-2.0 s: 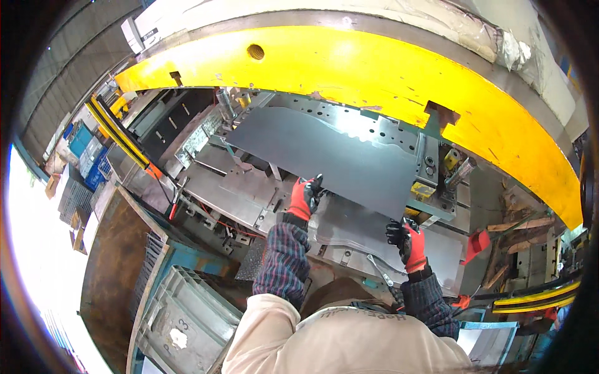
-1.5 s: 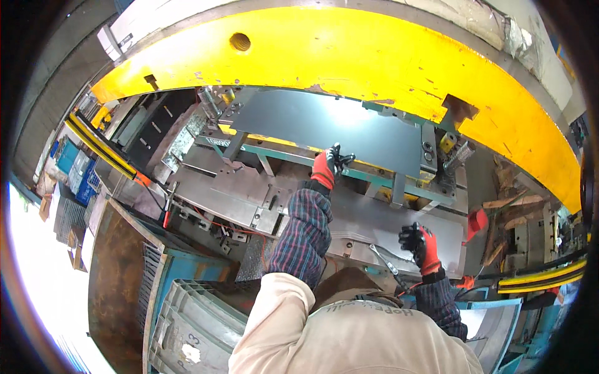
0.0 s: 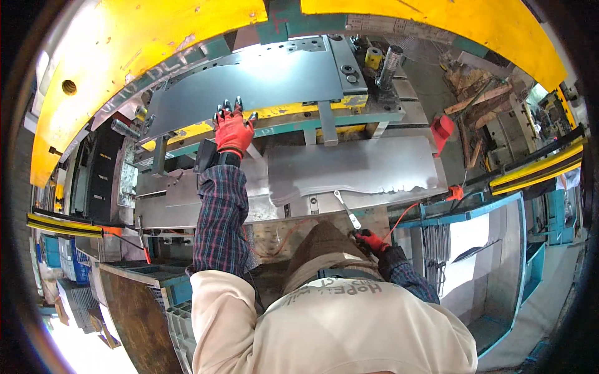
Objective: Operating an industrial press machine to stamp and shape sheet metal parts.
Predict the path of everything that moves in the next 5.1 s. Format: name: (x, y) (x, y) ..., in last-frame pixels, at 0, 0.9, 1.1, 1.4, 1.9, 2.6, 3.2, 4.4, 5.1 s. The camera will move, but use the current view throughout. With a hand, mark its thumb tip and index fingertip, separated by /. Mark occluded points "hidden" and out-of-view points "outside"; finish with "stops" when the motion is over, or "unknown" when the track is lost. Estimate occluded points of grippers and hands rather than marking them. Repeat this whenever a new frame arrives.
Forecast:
grey sheet metal panel: (241, 86) (233, 93) (230, 95) (233, 86) (235, 85) (224, 81) stops
metal locking pliers: (349, 213) (352, 103) (343, 109) (340, 80) (343, 71) (296, 64) (288, 66) hidden hidden
left hand: (251, 121)/(237, 102) (254, 124)/(240, 105) (253, 123)/(239, 106) (259, 104)/(242, 93) (264, 90)/(247, 83) (305, 157)/(294, 143) (309, 193)/(304, 185) (322, 298)/(321, 294) (308, 293)/(307, 295)
right hand: (355, 237)/(357, 237) (376, 160)/(374, 147) (372, 155)/(373, 140) (363, 115)/(364, 102) (354, 87)/(355, 83) (317, 87)/(316, 84) (318, 65)/(304, 71) (393, 254)/(394, 247) (380, 257)/(387, 251)

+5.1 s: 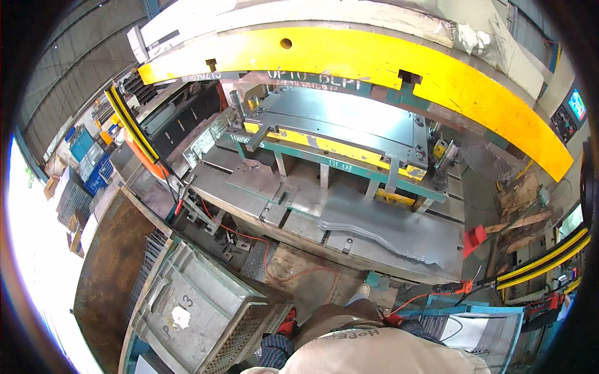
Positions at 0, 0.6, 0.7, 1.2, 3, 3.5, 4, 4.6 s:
grey sheet metal panel: (342, 112) (342, 112) (342, 112) hidden hidden hidden hidden (341, 141)
metal locking pliers: hidden hidden hidden hidden (428, 185) (421, 166) (424, 172) (427, 228)
left hand: (297, 322)/(294, 324) (306, 316)/(303, 313) (308, 315)/(305, 313) (306, 313)/(305, 313) (330, 117)/(340, 112) (348, 120)/(346, 111) (330, 115)/(344, 113) (339, 167)/(347, 160)
right hand: (378, 321)/(386, 320) (384, 316)/(392, 317) (384, 316)/(392, 317) (382, 320)/(389, 322) (430, 229)/(428, 222) (420, 186)/(421, 185) (420, 203)/(424, 201) (437, 273)/(430, 270)

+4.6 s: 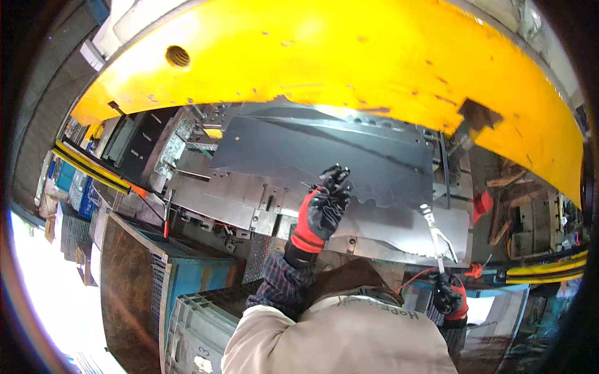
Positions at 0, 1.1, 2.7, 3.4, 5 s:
grey sheet metal panel: (323, 157) (324, 159) (409, 227) (428, 229) (428, 229)
metal locking pliers: (437, 238) (389, 264) stops
left hand: (324, 188)/(335, 170) (294, 194)/(302, 183) (359, 234)/(359, 233) (344, 212)/(350, 204) (308, 172)/(321, 168)
right hand: (446, 285)/(438, 282) (440, 206)/(423, 200) (462, 266)/(457, 260) (470, 207)/(460, 207) (440, 163)/(438, 154)

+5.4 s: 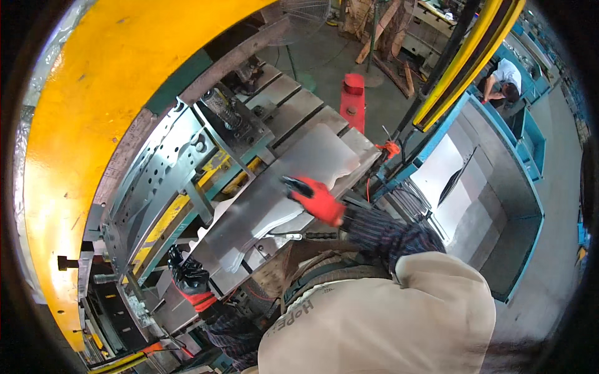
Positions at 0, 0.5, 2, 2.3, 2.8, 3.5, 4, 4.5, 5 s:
metal locking pliers: (301, 236) (296, 237) (319, 72) (266, 77) hidden hidden hidden hidden hidden
comb-shaped metal scrap strip: (223, 145) (228, 151) (224, 141) (218, 148) (187, 136) (165, 135) (174, 125) (176, 128) (160, 253)
left hand: (175, 259)/(180, 248) (194, 260)/(198, 247) (231, 238)/(238, 214) (223, 215)/(227, 197) (160, 185)/(161, 162) (155, 173)/(155, 152) (149, 160)/(156, 144) (173, 156)/(171, 149) (196, 339)/(181, 323)
right hand: (293, 193)/(293, 179) (317, 247)/(316, 232) (352, 99)/(346, 97) (279, 71)/(276, 75) (251, 58)/(253, 60) (236, 61)/(238, 62) (226, 71)/(227, 72) (216, 84)/(215, 85) (219, 72)/(218, 73)

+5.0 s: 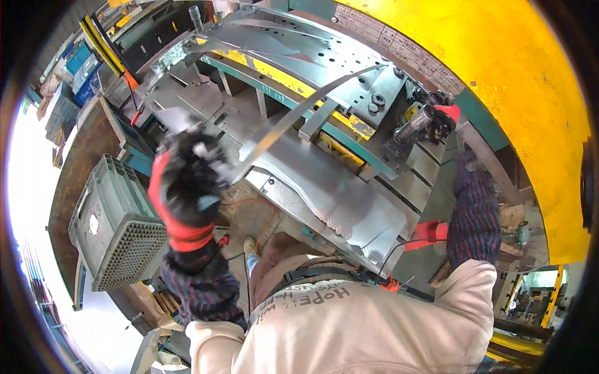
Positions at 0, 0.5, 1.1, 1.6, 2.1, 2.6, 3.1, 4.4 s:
metal locking pliers: hidden (441, 151) (294, 222) (297, 213) (281, 245) (281, 245) (281, 245) hidden
comb-shaped metal scrap strip: (304, 106) (275, 154) (240, 184) (264, 176) (243, 240) (231, 231) (241, 215) (178, 229)
left hand: (181, 157)/(192, 130) (124, 241)/(110, 233) (88, 267)/(86, 251) (98, 274)/(100, 264) (95, 304)/(95, 293) (87, 302)/(86, 291) (113, 309)/(112, 292) (89, 274)/(92, 276)
right hand: (436, 107)/(434, 106) (451, 190)/(444, 184) (310, 253)/(311, 242) (305, 233)/(314, 232) (344, 141)/(333, 140) (277, 201)/(265, 193) (329, 154)/(313, 145) (317, 178)/(301, 176)

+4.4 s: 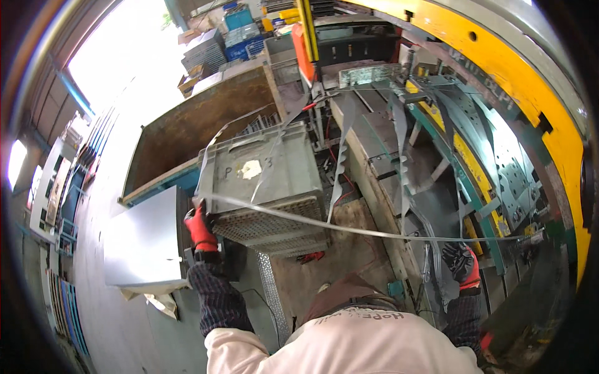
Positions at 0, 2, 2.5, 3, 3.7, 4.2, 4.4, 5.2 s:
comb-shaped metal scrap strip: (360, 231) (276, 252) (214, 270) (182, 144) hidden hidden hidden hidden
orange air blow gun: (444, 360) (444, 360) (444, 360) (444, 360) (444, 360) (444, 360) (436, 372) (426, 338)
right hand: (468, 248)/(457, 242) (486, 229)/(483, 222) (408, 163)/(395, 150) (233, 97)/(228, 98) (371, 254)/(359, 248) (413, 338)/(415, 341) (443, 359)/(446, 360) (433, 341)/(431, 341)

